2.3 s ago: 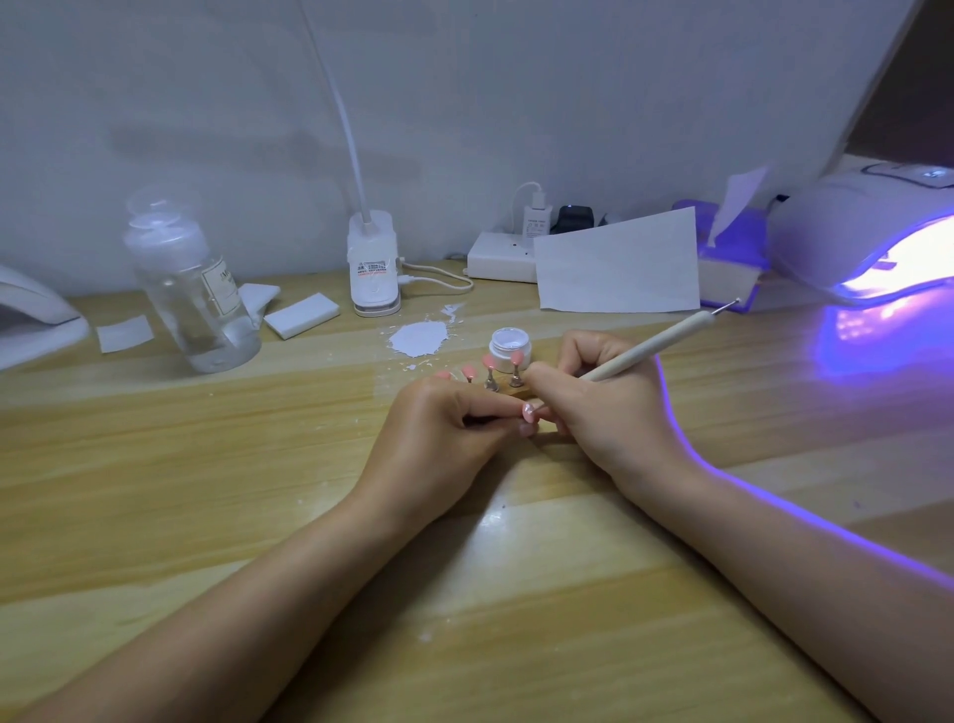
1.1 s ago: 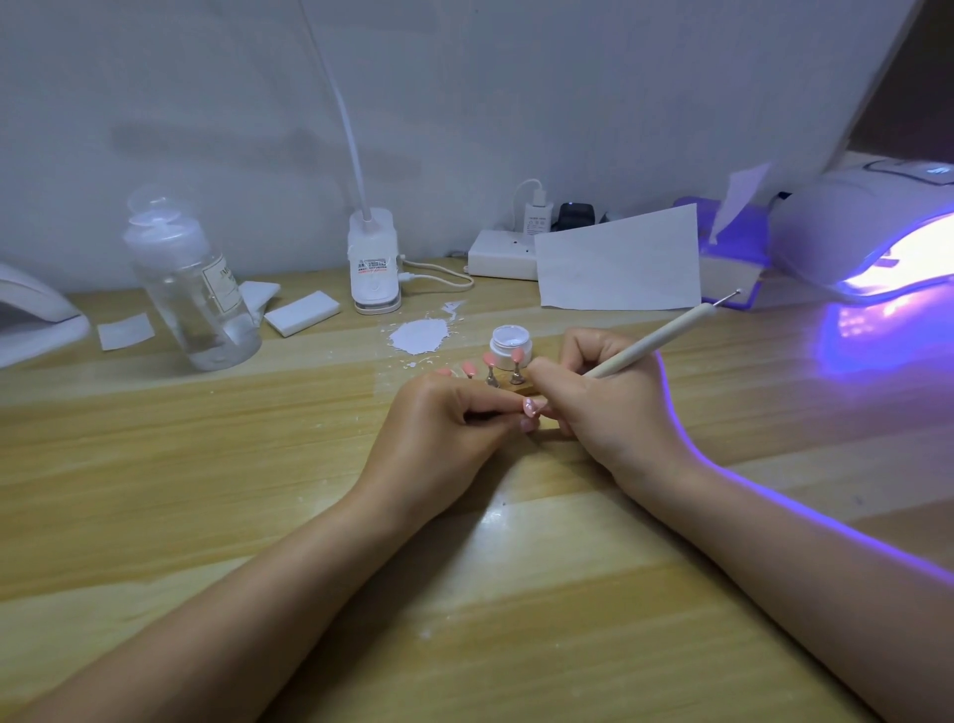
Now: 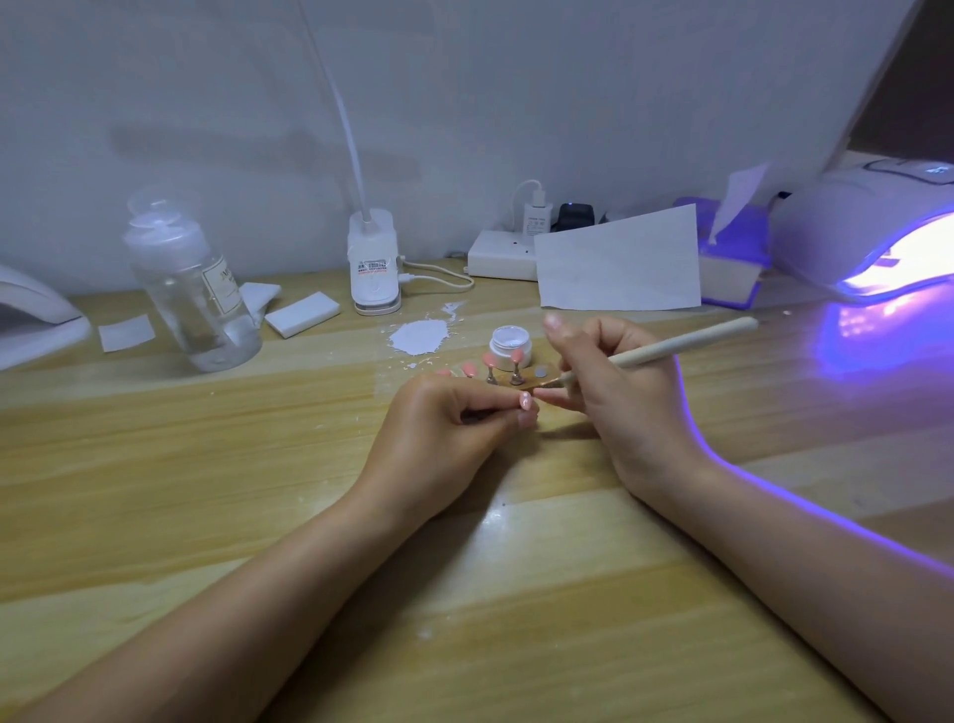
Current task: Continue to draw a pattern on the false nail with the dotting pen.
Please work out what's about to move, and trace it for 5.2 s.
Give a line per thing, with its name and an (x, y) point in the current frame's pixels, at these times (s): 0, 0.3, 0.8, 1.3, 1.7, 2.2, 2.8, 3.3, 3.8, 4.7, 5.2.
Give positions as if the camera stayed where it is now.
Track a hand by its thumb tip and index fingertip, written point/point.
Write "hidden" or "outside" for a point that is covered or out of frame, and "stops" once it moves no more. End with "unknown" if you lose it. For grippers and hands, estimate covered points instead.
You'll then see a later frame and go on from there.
white dotting pen: (656, 350) (646, 359) (637, 356) (636, 355) (637, 356) (636, 356) (635, 356) (634, 356) (634, 356) (635, 355) (664, 352)
right hand: (536, 311)/(572, 363) (513, 360)/(561, 375) (516, 371)/(567, 387) (517, 379)/(562, 386) (517, 379)/(562, 386) (515, 379)/(561, 388) (515, 381)/(563, 392) (517, 383)/(566, 395) (518, 382)/(563, 395) (519, 379)/(567, 392) (533, 326)/(584, 366)

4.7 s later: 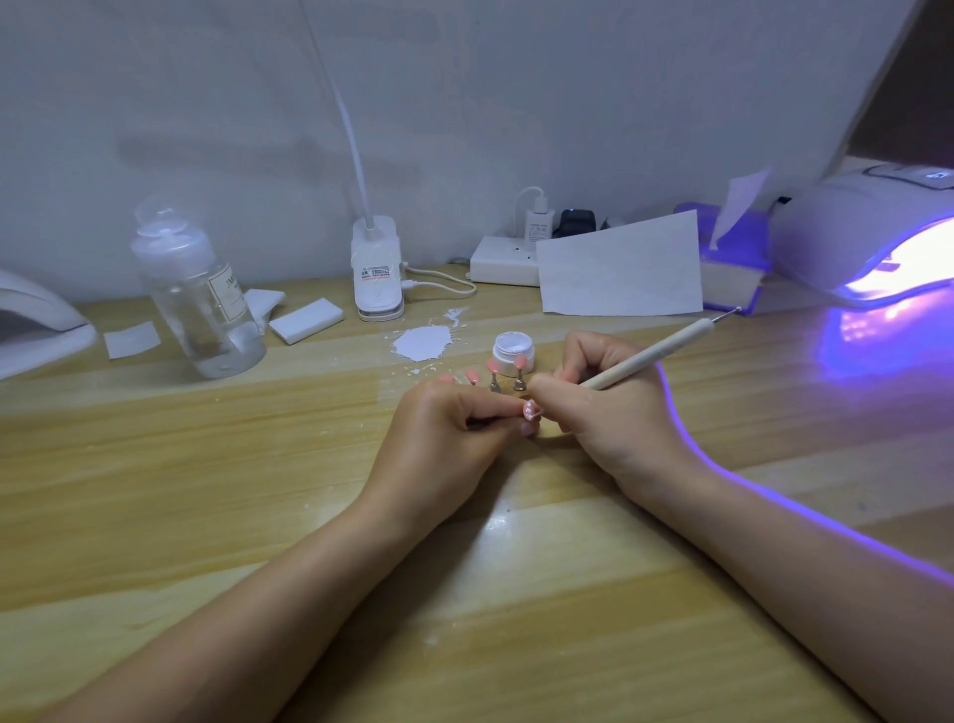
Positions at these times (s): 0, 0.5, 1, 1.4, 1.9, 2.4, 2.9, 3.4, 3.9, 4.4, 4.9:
white dotting pen: (638, 361) (667, 358) (647, 391) (639, 405) (660, 366) (643, 379) (636, 385) (612, 406) (609, 402) (641, 344) (641, 296)
pink false nail on a metal peg: (529, 410) (529, 406) (527, 387) (522, 380) (561, 345) (545, 368) (541, 377) (528, 383) stops
pink false nail on a metal peg: (520, 368) (520, 368) (520, 368) (520, 368) (520, 368) (515, 376) (511, 379) (498, 385) (504, 389) (540, 404) (534, 404)
pink false nail on a metal peg: (493, 371) (493, 371) (493, 371) (493, 371) (493, 371) (487, 378) (483, 381) (470, 381) stops
wooden nail display holder: (493, 395) (493, 395) (493, 395) (493, 395) (493, 395) (489, 407) (485, 409) (475, 410) stops
left hand: (529, 421)/(542, 409) (536, 416)/(545, 395) (534, 402)/(550, 372) (539, 395)/(555, 371) (495, 403)/(467, 334) (472, 410)/(469, 362) (466, 413)/(464, 367) (492, 385)/(495, 344) (502, 389)/(501, 390) (537, 417)/(557, 414) (534, 420)/(547, 408)
right hand: (523, 385)/(571, 399) (537, 332)/(587, 373) (517, 371)/(562, 362) (509, 390)/(553, 364) (556, 343)/(590, 324) (540, 368)/(567, 346) (533, 380)/(560, 358) (520, 412)/(542, 383) (522, 407)/(539, 374) (590, 311)/(618, 305) (630, 268)/(634, 238)

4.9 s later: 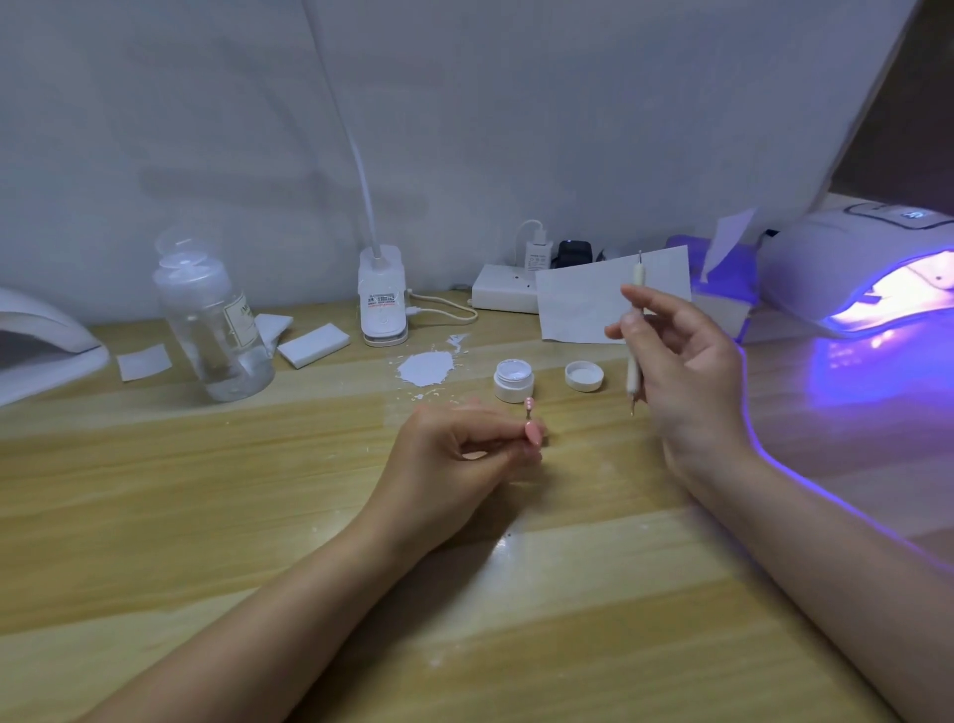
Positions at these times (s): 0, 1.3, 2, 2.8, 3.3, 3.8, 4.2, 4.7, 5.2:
white dotting pen: (635, 331) (566, 334) (595, 318) (644, 392) stops
right hand: (624, 304)/(628, 278) (518, 314)/(548, 360) (560, 256)/(534, 300) (532, 390)/(578, 418) (532, 402)/(577, 419) (528, 401)/(574, 422) (531, 400)/(573, 421) (531, 401)/(573, 423) (540, 390)/(582, 417)

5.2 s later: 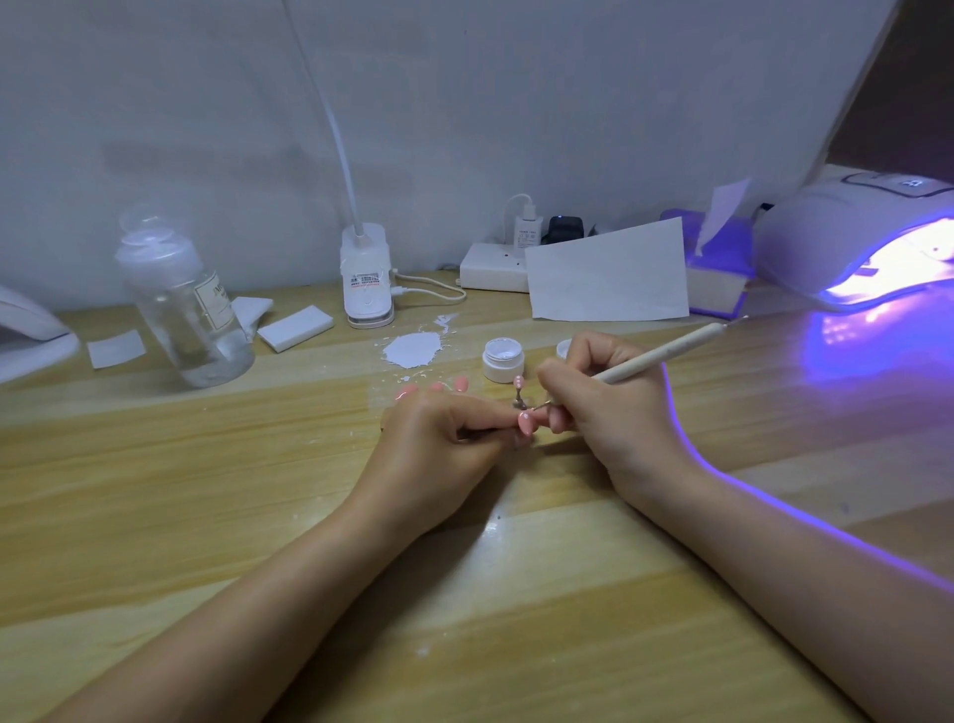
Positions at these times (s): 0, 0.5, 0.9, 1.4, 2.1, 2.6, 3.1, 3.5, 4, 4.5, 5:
right hand: (529, 367)/(573, 393) (524, 384)/(566, 404) stops

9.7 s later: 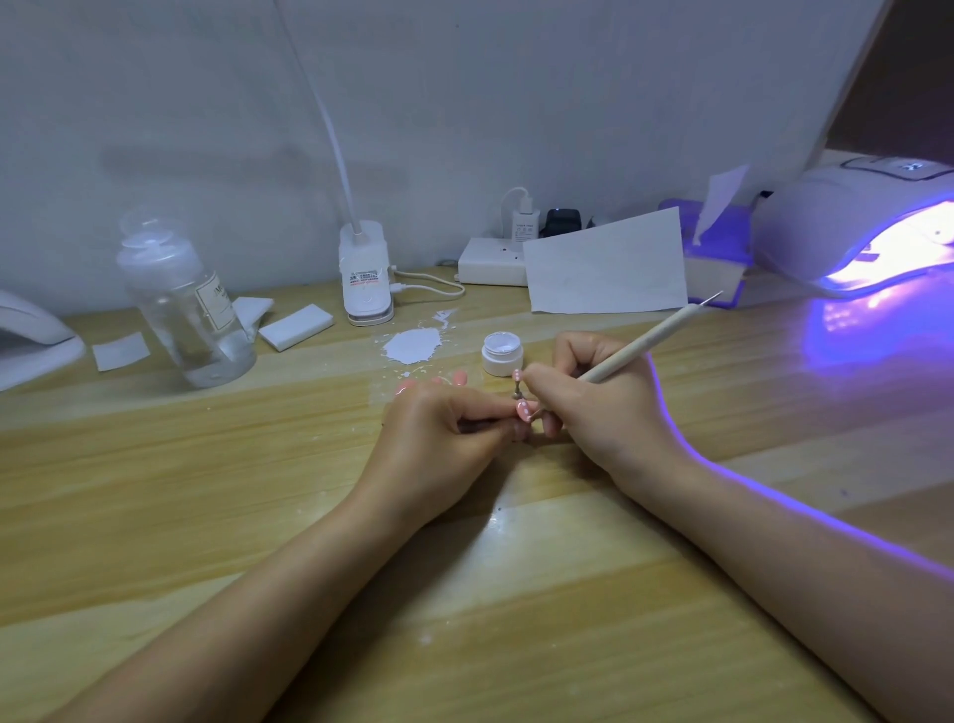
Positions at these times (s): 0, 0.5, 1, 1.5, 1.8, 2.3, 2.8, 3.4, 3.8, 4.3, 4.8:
white dotting pen: (628, 353) (627, 353) (679, 358) (596, 402) (601, 404) (600, 373) (556, 391) (568, 366) (643, 332) (614, 305) (530, 276)
pink false nail on a metal peg: (523, 410) (522, 409) (521, 403) (502, 370) (504, 363) (507, 347) (479, 378) (487, 382) stops
pink false nail on a metal peg: (459, 379) (459, 379) (459, 379) (459, 379) (459, 379) (459, 379) (459, 379) (459, 381) (465, 384) (529, 419) (529, 417)
left hand: (520, 412)/(539, 397) (520, 416)/(540, 405) (523, 410)/(540, 405) (510, 384)/(535, 391) (510, 386)/(534, 371) (475, 397)/(452, 320) (467, 393)/(461, 354) (476, 395)/(463, 388) (469, 380)/(460, 384) (520, 429)/(535, 434) (525, 427)/(539, 419)
right hand: (521, 373)/(565, 400) (521, 372)/(565, 398) (580, 286)/(561, 357) (485, 380)/(511, 337) (484, 370)/(513, 338) (495, 335)/(528, 312) (450, 377)/(476, 351) (486, 333)/(499, 331) (603, 267)/(543, 305) (538, 265)/(551, 317) (495, 304)/(516, 311)

